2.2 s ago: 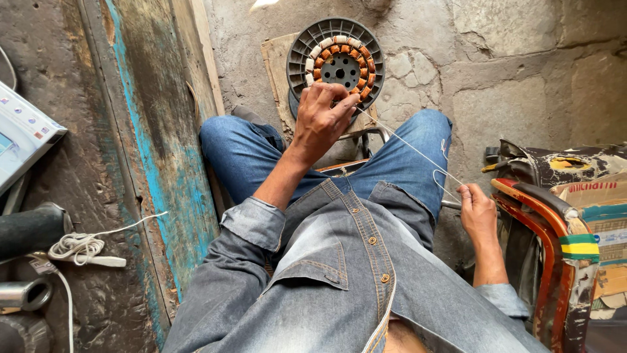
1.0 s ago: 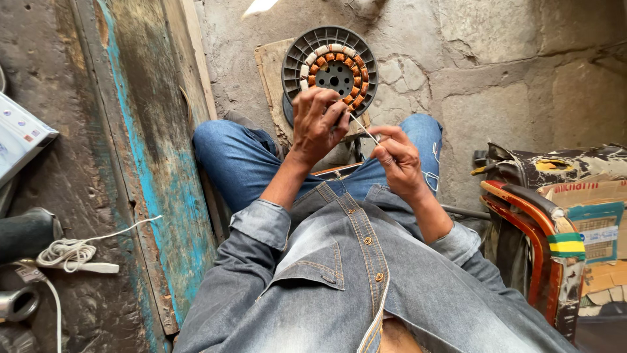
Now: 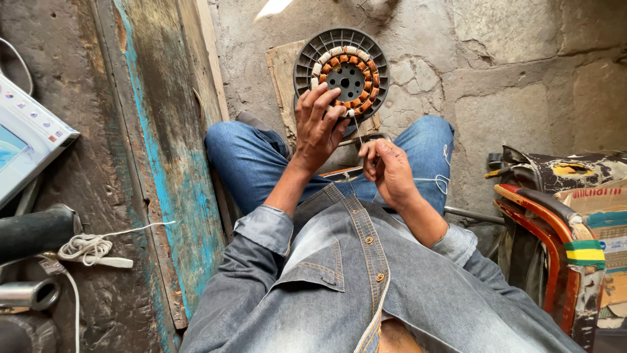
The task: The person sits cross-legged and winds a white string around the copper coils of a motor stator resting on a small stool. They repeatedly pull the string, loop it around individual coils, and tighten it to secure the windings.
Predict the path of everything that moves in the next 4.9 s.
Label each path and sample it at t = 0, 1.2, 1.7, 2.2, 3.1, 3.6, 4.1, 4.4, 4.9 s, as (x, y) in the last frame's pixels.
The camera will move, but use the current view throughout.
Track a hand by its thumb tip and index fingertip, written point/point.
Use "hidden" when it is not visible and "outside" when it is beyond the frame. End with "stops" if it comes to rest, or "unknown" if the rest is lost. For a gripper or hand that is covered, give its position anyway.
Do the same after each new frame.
white string: (364, 147) (366, 161) (361, 174) (353, 175) (374, 156) (354, 174) (357, 173) (409, 180) (376, 153)
left hand: (348, 120)/(344, 107) (336, 122)/(351, 107) (336, 140)/(339, 120) (352, 173)/(357, 158) (381, 248)/(400, 235) outside/(553, 319) outside/(595, 306) (422, 204)/(435, 147) (293, 142)/(299, 151)
right hand: (381, 141)/(374, 157) (383, 156)/(378, 172) (372, 181)/(358, 181) (354, 174)/(349, 180) (360, 168)/(371, 170) (347, 193)/(356, 191) (348, 188)/(357, 188) (362, 182)/(363, 176) (462, 140)/(460, 146)

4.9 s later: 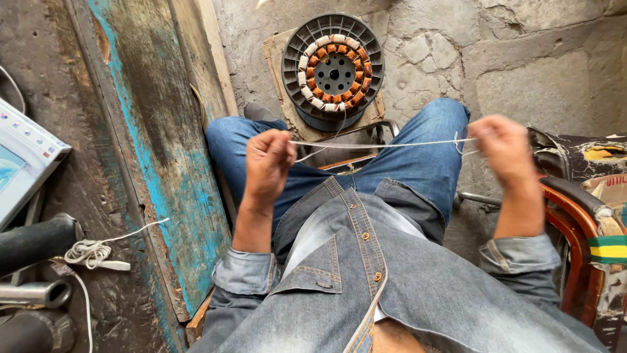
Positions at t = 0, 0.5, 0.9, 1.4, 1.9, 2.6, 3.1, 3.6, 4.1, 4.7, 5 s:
white string: (377, 145) (372, 128) (387, 130) (359, 132) (363, 148) (388, 146) (388, 145) (386, 131) (375, 106) (371, 85) (363, 82)
left hand: (289, 139)/(296, 147) (372, 169)/(374, 136) (291, 133)/(298, 138) (368, 160)/(367, 140) (330, 145)/(324, 154) (371, 149)/(370, 138) (365, 142)/(362, 143) (359, 138)/(351, 132) (331, 139)/(319, 127) (333, 136)/(322, 126) (333, 135)/(325, 127)
right hand: (474, 127)/(472, 134) (383, 154)/(375, 148) (487, 134)/(481, 128) (371, 152)/(362, 143) (407, 141)/(402, 134) (384, 138)/(386, 134) (381, 130)/(386, 122) (381, 111)/(385, 108) (380, 85)/(378, 87) (358, 73)/(354, 67) (352, 76)/(352, 64)

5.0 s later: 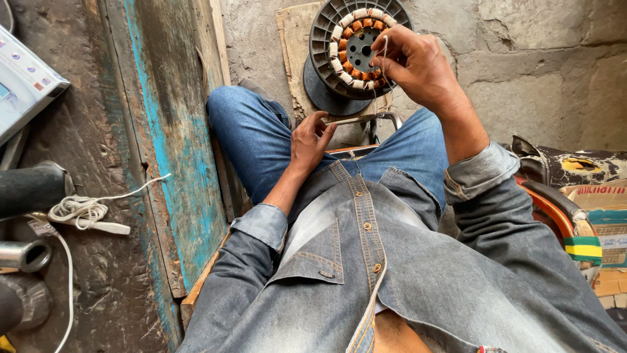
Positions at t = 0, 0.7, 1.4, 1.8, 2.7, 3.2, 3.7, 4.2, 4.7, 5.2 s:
white string: (384, 67) (379, 73) (365, 87) (351, 63) (367, 79) (368, 82) (367, 96) (360, 95) (357, 84) (356, 76)
left hand: (339, 119)/(331, 111) (373, 113)/(380, 120) (347, 113)/(335, 102) (360, 70)/(338, 49) (356, 63)/(349, 59) (357, 67)/(352, 65) (355, 73)/(350, 71) (362, 75)/(362, 63) (330, 52)/outside (247, 50)/outside
right hand: (373, 59)/(376, 47) (377, 53)/(369, 50) (371, 60)/(368, 46) (363, 74)/(371, 67) (378, 96)/(387, 90) (377, 96)/(383, 92) (352, 136)/(354, 131) (375, 99)/(374, 104) (399, 138)/(399, 142) (453, 196)/(469, 193)

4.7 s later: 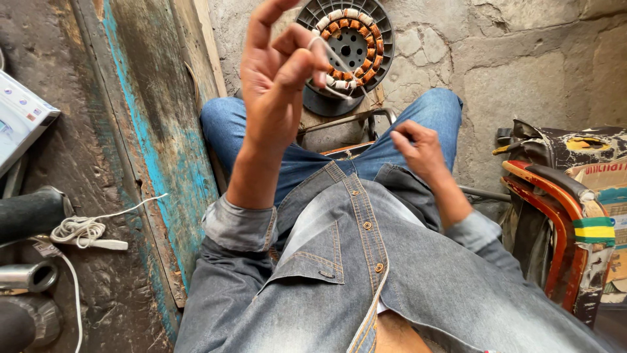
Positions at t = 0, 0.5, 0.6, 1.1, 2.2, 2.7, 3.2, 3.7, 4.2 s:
white string: (343, 83) (342, 75) (348, 76) (359, 94) (401, 120) (406, 125) (399, 126) (365, 97) (389, 118)
left hand: (304, 55)/outside (206, 64)/outside (218, 68)/outside (355, 53)/outside outside/(380, 8) (362, 22)/outside (358, 34)/(362, 10) (333, 37)/outside (344, 82)/(339, 65)
right hand: (395, 132)/(396, 137) (458, 186)/(475, 182) (457, 175)/(478, 167) (367, 105)/(366, 98) (452, 160)/(450, 157) (469, 177)/(470, 177) (450, 153)/(456, 137) (379, 125)/(370, 129) (411, 144)/(401, 146)

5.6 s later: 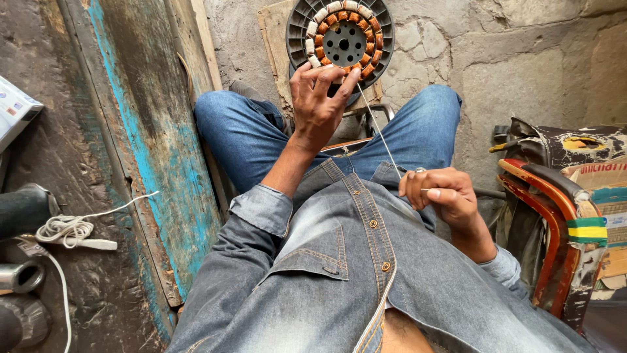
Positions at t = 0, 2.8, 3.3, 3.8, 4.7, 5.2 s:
white string: (384, 142) (437, 110) (437, 110) (437, 110) (372, 132) (403, 140)
right hand: (433, 193)/(431, 207) (279, 157)/(283, 117) (236, 182)/(220, 171) (380, 110)/(385, 118) (371, 144)/(372, 152) (491, 147)/(492, 142)

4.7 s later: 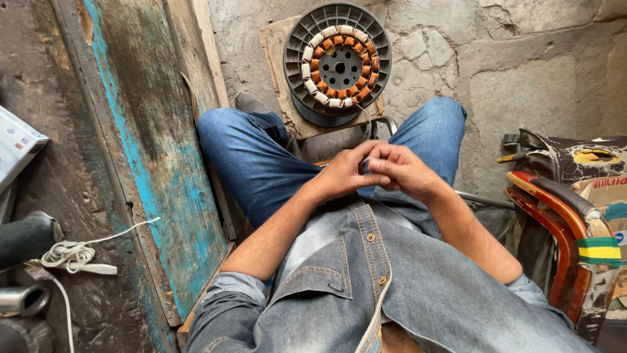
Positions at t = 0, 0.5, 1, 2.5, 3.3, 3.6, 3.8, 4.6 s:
white string: (370, 152) (403, 158) (422, 152) (362, 158) (378, 122) (389, 120) (400, 115) (393, 108)
left hand: (386, 185)/(386, 147) (319, 142)/(306, 159) (379, 174)/(367, 141) (350, 133)/(359, 120) (365, 130)/(366, 128) (362, 125)/(360, 114) (357, 115)/(356, 107) (360, 111)/(359, 114)
right hand: (372, 160)/(373, 167) (497, 161)/(499, 155) (448, 145)/(448, 150) (377, 163)/(373, 159) (376, 127)/(374, 114) (390, 113)/(392, 111) (397, 107)/(407, 106) (391, 101)/(399, 100)

